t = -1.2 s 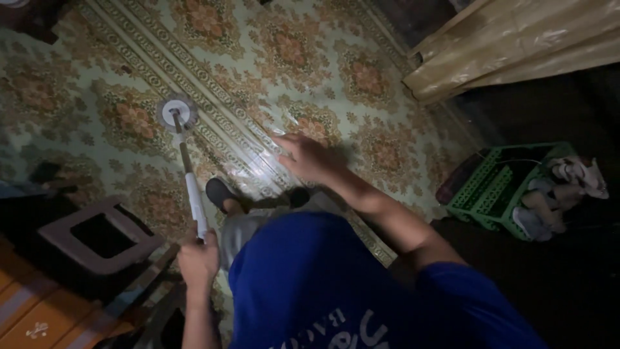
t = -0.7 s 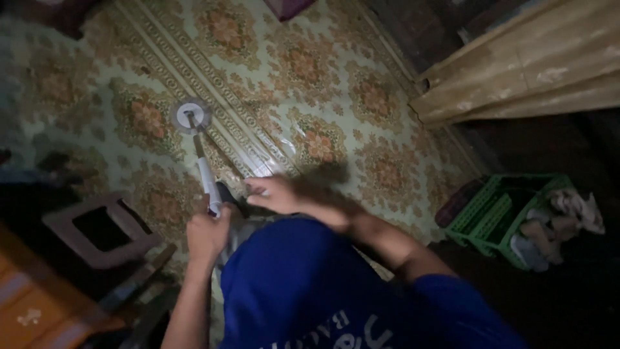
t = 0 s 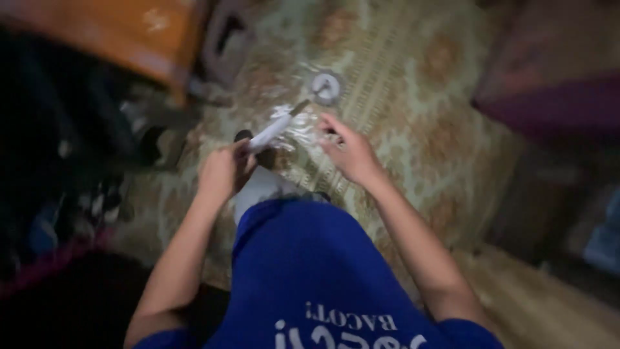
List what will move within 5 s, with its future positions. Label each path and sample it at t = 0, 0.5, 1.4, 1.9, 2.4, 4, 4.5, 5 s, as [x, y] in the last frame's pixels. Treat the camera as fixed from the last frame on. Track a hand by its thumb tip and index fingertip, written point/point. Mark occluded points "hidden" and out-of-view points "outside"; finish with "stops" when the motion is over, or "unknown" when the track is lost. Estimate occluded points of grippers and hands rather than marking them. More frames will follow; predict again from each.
spin mop with white handle and round head: [288, 117] [209, 140] [197, 132] [200, 133] [200, 132] [203, 126] [204, 118] [198, 123]
left hand: [254, 158]/[248, 142] [204, 164]/[205, 150] [196, 168]/[195, 153] [199, 165]/[193, 147] [196, 164]/[192, 146] [195, 163]/[196, 145] [205, 155]/[193, 135] [202, 151]/[192, 136]
right hand: [322, 143]/[323, 115] [101, 126]/[64, 100] [65, 117]/outside [48, 117]/[2, 108] [51, 114]/[17, 100] unknown

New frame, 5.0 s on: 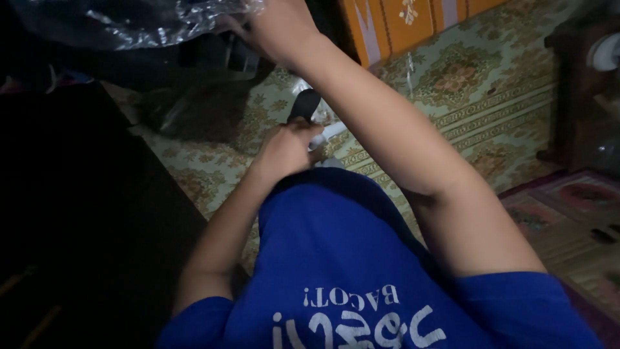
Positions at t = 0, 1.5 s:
spin mop with white handle and round head: [339, 127] [389, 324]
left hand: [321, 152]/[323, 129] outside/[362, 336]

